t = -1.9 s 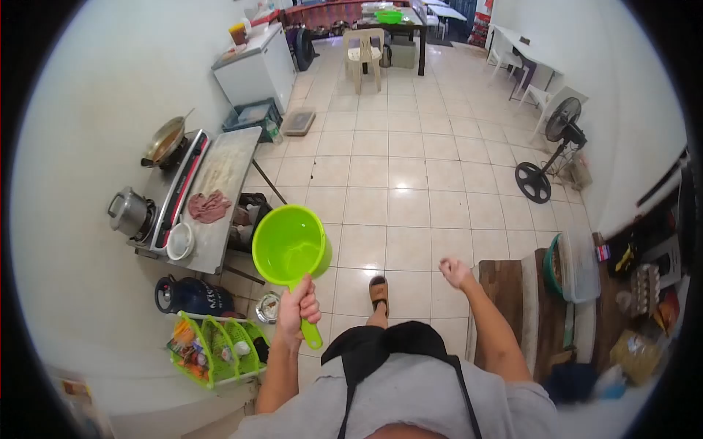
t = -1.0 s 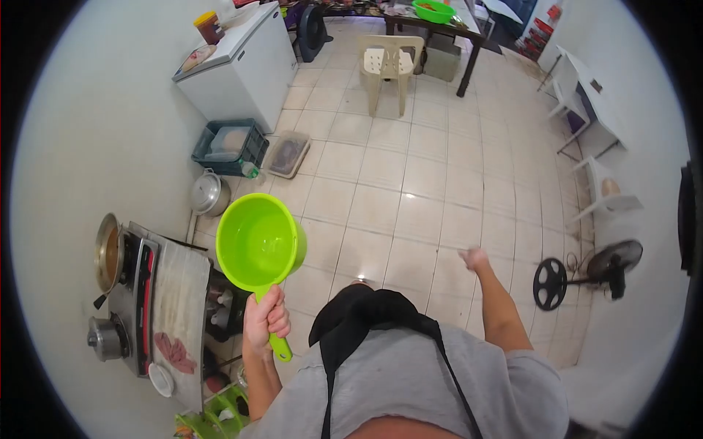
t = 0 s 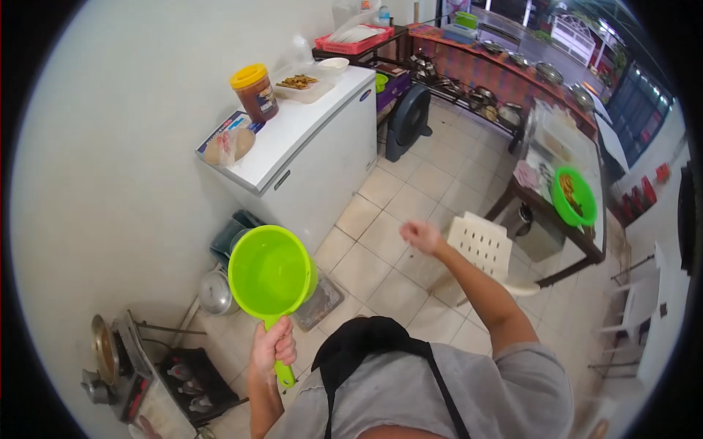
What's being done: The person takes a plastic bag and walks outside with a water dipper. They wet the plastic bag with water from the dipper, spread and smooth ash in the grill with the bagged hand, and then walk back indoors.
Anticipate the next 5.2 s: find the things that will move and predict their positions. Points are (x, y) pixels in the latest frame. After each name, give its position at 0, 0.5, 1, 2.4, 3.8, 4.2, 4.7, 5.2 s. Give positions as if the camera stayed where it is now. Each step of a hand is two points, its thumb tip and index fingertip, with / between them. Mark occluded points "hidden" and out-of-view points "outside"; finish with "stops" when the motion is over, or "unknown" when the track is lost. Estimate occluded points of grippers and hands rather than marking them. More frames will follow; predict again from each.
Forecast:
green plastic water dipper: (272, 279) (272, 135) (268, 104) (274, 89) (614, 278) (642, 292) (658, 271) (662, 235)
clear plastic bag: (298, 52) (298, 52) (296, 40) (327, 19) (600, 339) (633, 327) (650, 303) (655, 239)
left hand: (284, 316)/(283, 333) (279, 155)/(276, 166) (278, 103)/(276, 118) (280, 95)/(277, 103) (602, 292)/(598, 291) (635, 307)/(633, 303) (654, 289)/(652, 282) (662, 251)/(661, 246)
right hand: (404, 233)/(405, 236) (325, 67)/(325, 70) (296, 55)/(294, 47) (334, 14)/(331, 17) (604, 349)/(607, 345) (636, 340)/(639, 336) (650, 330)/(654, 321) (657, 258)/(656, 257)

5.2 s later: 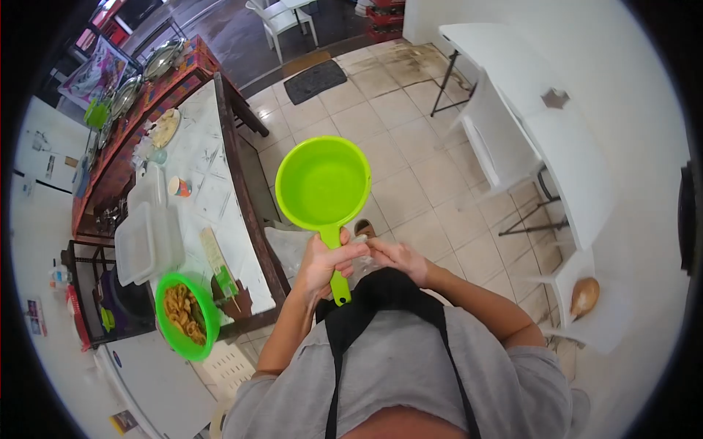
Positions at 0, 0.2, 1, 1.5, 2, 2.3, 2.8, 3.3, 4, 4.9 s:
green plastic water dipper: (323, 190) (309, 87) outside outside outside outside (196, 6) (179, 22) (161, 31) (140, 36)
clear plastic bag: (299, 249) (278, 149) (265, 1) outside outside outside (214, 0) (198, 8) (182, 13) (157, 23)
left hand: (364, 250)/(343, 244) (342, 122)/(325, 122) outside outside outside outside (199, 6)/(200, 7) (183, 21)/(183, 22) (164, 30)/(164, 31) (142, 36)/(142, 36)
right hand: (373, 260)/(370, 255) (344, 160)/(343, 162) (281, 6)/(276, 13) outside outside outside/(223, 1) (210, 2)/(209, 5) (195, 9)/(194, 11) (182, 11)/(180, 14) (155, 25)/(156, 25)

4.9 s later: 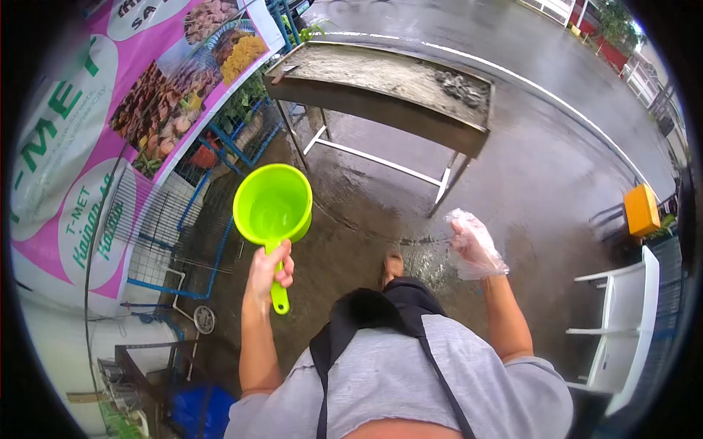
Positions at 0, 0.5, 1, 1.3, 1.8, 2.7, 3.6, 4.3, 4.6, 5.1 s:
green plastic water dipper: (274, 211) (268, 53) (277, 31) (282, 28) (286, 26) (284, 33) (292, 31) (297, 37) (297, 30) (278, 32)
clear plastic bag: (475, 245) (378, 65) (336, 36) (324, 35) (318, 38) (312, 46) (323, 47) (325, 54) (332, 56) (308, 59)
left hand: (287, 242)/(286, 252) (269, 63)/(268, 71) (276, 37)/(275, 41) (281, 34)/(279, 38) (286, 32)/(284, 34) (283, 39)/(280, 42) (288, 38)/(286, 42) (291, 45)/(287, 48) (292, 38)/(288, 41) (273, 39)/(269, 41)
right hand: (456, 221)/(453, 220) (364, 60)/(361, 62) (326, 29)/(325, 32) (317, 28)/(314, 32) (308, 32)/(307, 38) (299, 50)/(297, 51) (310, 45)/(308, 50) (313, 53)/(311, 56) (322, 51)/(320, 58) (300, 52)/(296, 58)

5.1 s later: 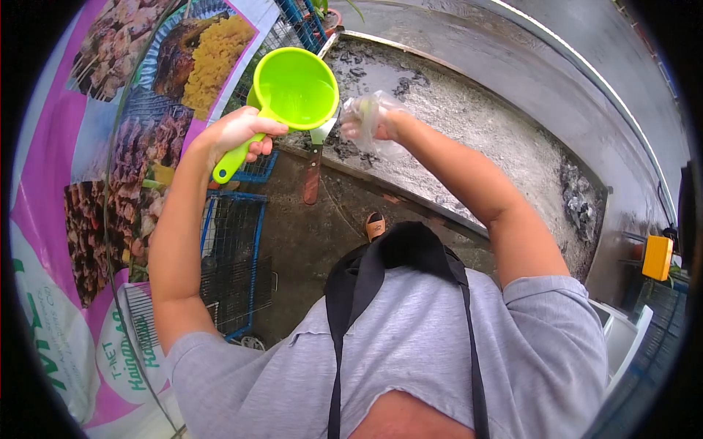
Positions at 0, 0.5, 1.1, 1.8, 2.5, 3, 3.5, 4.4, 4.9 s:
green plastic water dipper: (293, 92) (253, 110) (256, 109) (282, 103) (278, 108) (264, 115) (249, 116) (238, 111) (240, 107)
clear plastic bag: (370, 122) (321, 114) (387, 94) (422, 108) (407, 146) (418, 132) (500, 136) (359, 79) (392, 91)
left hand: (285, 127)/(275, 134) (252, 146)/(247, 154) (252, 141)/(248, 149) (274, 141)/(271, 153) (267, 142)/(268, 152) (242, 149)/(257, 152) (234, 149)/(242, 155) (228, 148)/(233, 154) (228, 143)/(234, 152)
right hand: (348, 101)/(340, 115) (284, 103)/(281, 113) (358, 82)/(355, 82) (403, 93)/(405, 80) (389, 149)/(379, 132) (399, 126)/(402, 106) (487, 115)/(498, 109) (341, 77)/(348, 68) (384, 102)/(388, 97)

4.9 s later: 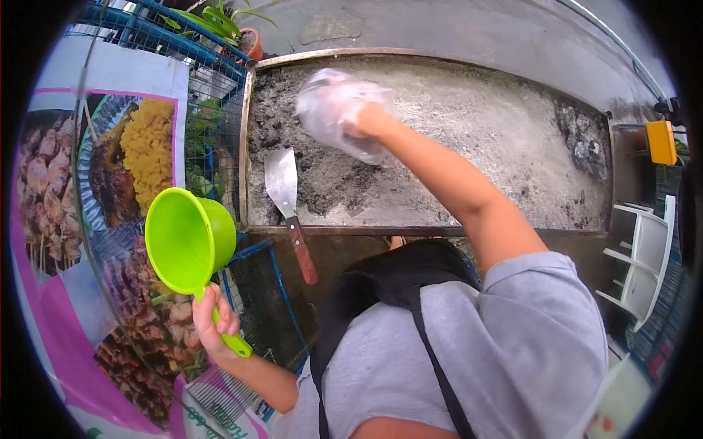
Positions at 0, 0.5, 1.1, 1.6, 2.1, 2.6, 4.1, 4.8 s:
green plastic water dipper: (189, 243) (196, 234) (213, 210) (255, 226) (265, 318) (234, 321) (208, 295) (209, 309)
clear plastic bag: (341, 112) (387, 148) (438, 176) (559, 196) (397, 180) (346, 176) (307, 166) (301, 143)
metal spatula with wooden handle: (289, 213) (289, 213) (289, 213) (289, 213) (289, 213) (289, 213) (290, 220) (270, 210)
left hand: (201, 287)/(212, 294) (205, 281)/(216, 288) (214, 261)/(229, 263) (260, 285)/(275, 288) (299, 358)/(309, 355) (267, 355)/(278, 361) (245, 334)/(255, 334) (247, 346)/(256, 345)
right hand: (338, 130)/(340, 120) (361, 166)/(364, 132) (422, 191)/(408, 174) (536, 225)/(532, 183) (372, 217)/(355, 170) (324, 209)/(307, 196) (293, 195)/(267, 198) (281, 167)/(265, 162)

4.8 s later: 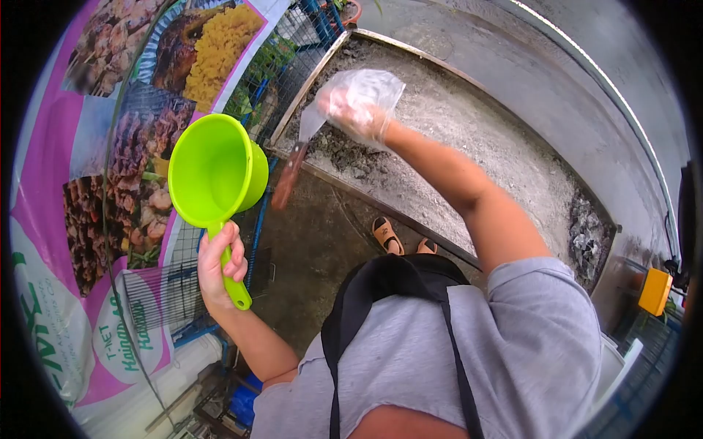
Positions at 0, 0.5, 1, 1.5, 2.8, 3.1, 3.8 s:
green plastic water dipper: (216, 173) (217, 175) (217, 177) (229, 171) (250, 156) (250, 162) (246, 167)
clear plastic bag: (360, 104) (368, 88) (451, 110) (374, 157) (403, 164) (419, 166) (353, 122)
metal spatula with wooden handle: (301, 145) (300, 102) (309, 99) stops
left hand: (226, 225)/(233, 230) (225, 226)/(233, 231) (223, 227)/(229, 235) (232, 221)/(238, 230) (246, 209)/(252, 214) (247, 216)/(251, 225) (246, 225)/(250, 231)
right hand: (334, 113)/(323, 103) (341, 92)/(331, 75) (439, 89)/(427, 88) (344, 172)/(333, 149) (388, 150)/(379, 131) (395, 185)/(379, 167) (338, 130)/(330, 114)

